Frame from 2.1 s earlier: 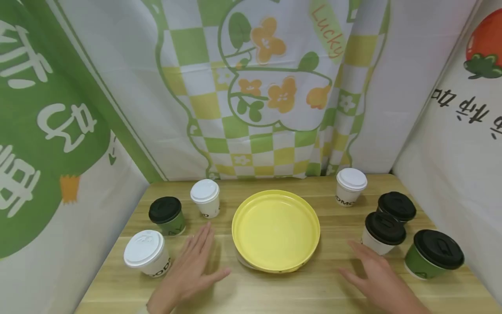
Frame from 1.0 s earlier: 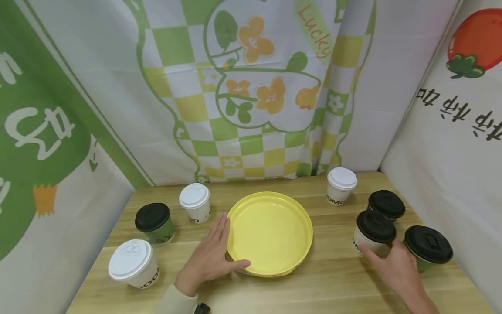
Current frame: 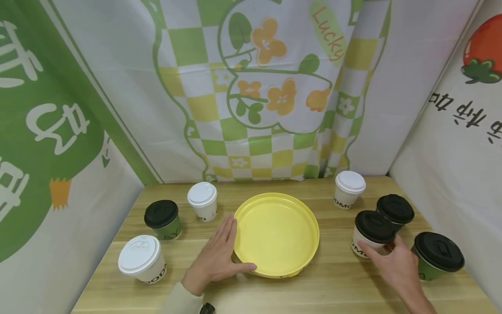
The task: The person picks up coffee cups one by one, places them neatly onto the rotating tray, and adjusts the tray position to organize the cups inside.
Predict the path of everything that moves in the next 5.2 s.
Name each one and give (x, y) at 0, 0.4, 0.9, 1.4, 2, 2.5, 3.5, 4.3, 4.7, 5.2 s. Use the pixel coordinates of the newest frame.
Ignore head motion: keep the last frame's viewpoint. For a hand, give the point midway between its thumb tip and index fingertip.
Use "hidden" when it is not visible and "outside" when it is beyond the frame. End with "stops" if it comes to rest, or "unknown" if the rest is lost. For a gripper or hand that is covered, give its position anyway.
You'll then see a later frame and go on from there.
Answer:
white cup with black lid: (372, 234) (358, 223) (332, 213) (301, 213) (270, 219) (255, 229) (250, 235) (249, 235) (249, 235) (247, 229)
right hand: (360, 235) (347, 224) (320, 214) (290, 215) (258, 221) (244, 230) (240, 235) (276, 225) (303, 219) (330, 208)

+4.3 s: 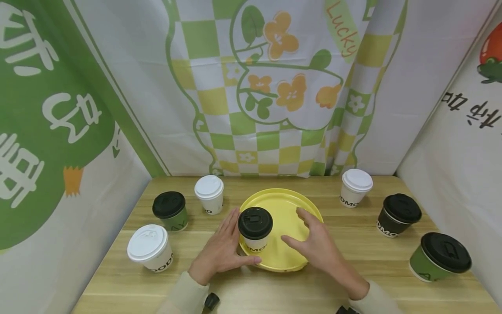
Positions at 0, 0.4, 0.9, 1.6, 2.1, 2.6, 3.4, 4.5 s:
white cup with black lid: (256, 229) (256, 229) (253, 223) (251, 217) (253, 210) (254, 207) (261, 197) (261, 195)
white cup with white lid: (355, 188) (355, 188) (355, 188) (356, 188) (356, 188) (356, 187) (342, 178) (285, 207)
right hand: (282, 221) (308, 216) (336, 206) (342, 199) (342, 193) (344, 191) (328, 181) (273, 211)

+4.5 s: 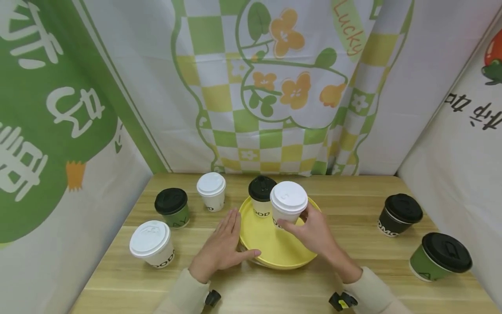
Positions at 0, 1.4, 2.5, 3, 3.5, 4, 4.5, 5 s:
white cup with white lid: (288, 205) (255, 222) stops
right hand: (276, 209) (245, 223) (250, 222) (288, 217) (334, 222) (368, 236) (385, 224) (388, 214)

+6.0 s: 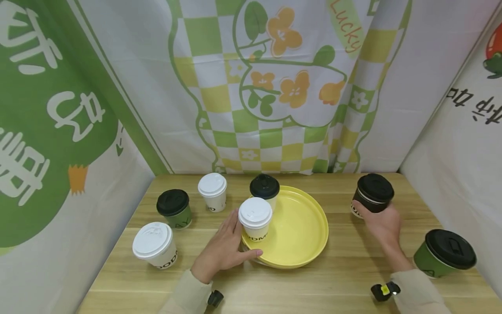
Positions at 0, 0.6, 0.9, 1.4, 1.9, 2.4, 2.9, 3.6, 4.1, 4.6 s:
white cup with black lid: (265, 192) (265, 192) (265, 192) (265, 192) (265, 192) (265, 192) (265, 192) (265, 192) (267, 191) (278, 189)
white cup with white lid: (256, 219) (256, 219) (256, 219) (256, 219) (256, 219) (256, 219) (256, 219) (256, 219) (255, 217) (255, 204)
black cup with black lid: (372, 195) (332, 197) (314, 205) (297, 222) (287, 237) (284, 240) (285, 239) (283, 239) (282, 238) (268, 232)
right hand: (354, 198) (315, 202) (298, 210) (283, 226) (273, 241) (272, 243) (272, 243) (271, 243) (304, 240) (342, 243)

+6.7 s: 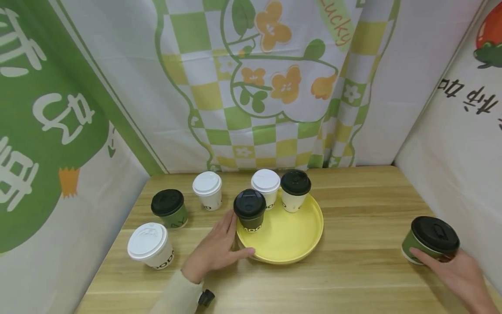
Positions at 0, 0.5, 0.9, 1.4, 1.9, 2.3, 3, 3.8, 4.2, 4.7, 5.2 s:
green cup with black lid: (430, 241) (403, 228) (363, 218) (322, 216) (295, 221) (279, 226) (269, 231) (262, 232) stops
right hand: (413, 241) (386, 235) (347, 222) (307, 220) (281, 229) (266, 231) (258, 235) (252, 233) (253, 233) (286, 227) (308, 212)

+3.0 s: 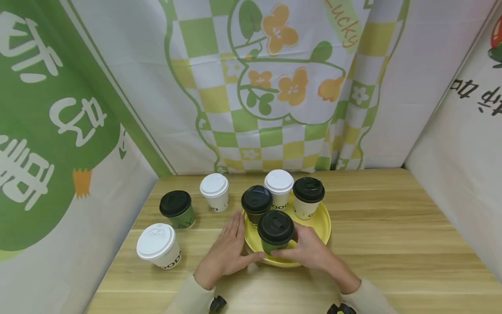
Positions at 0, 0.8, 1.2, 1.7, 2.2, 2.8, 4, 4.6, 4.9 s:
white cup with black lid: (308, 197) (308, 197) (308, 197) (308, 197) (308, 197) (308, 197) (310, 201) (316, 209) (317, 216)
white cup with white lid: (279, 188) (279, 188) (279, 188) (279, 188) (279, 188) (279, 188) (282, 188) (293, 189) (300, 191)
black cup with black lid: (257, 205) (257, 205) (257, 205) (257, 205) (257, 205) (257, 205) (259, 202) (265, 194) (271, 192)
green cup with black lid: (275, 233) (268, 234) (268, 233) (268, 232) (268, 232) (268, 232) (266, 231) (258, 222) (256, 214)
right hand: (264, 237) (258, 234) (259, 235) (292, 229) (315, 215) (310, 211) (308, 217) (312, 229) (316, 223)

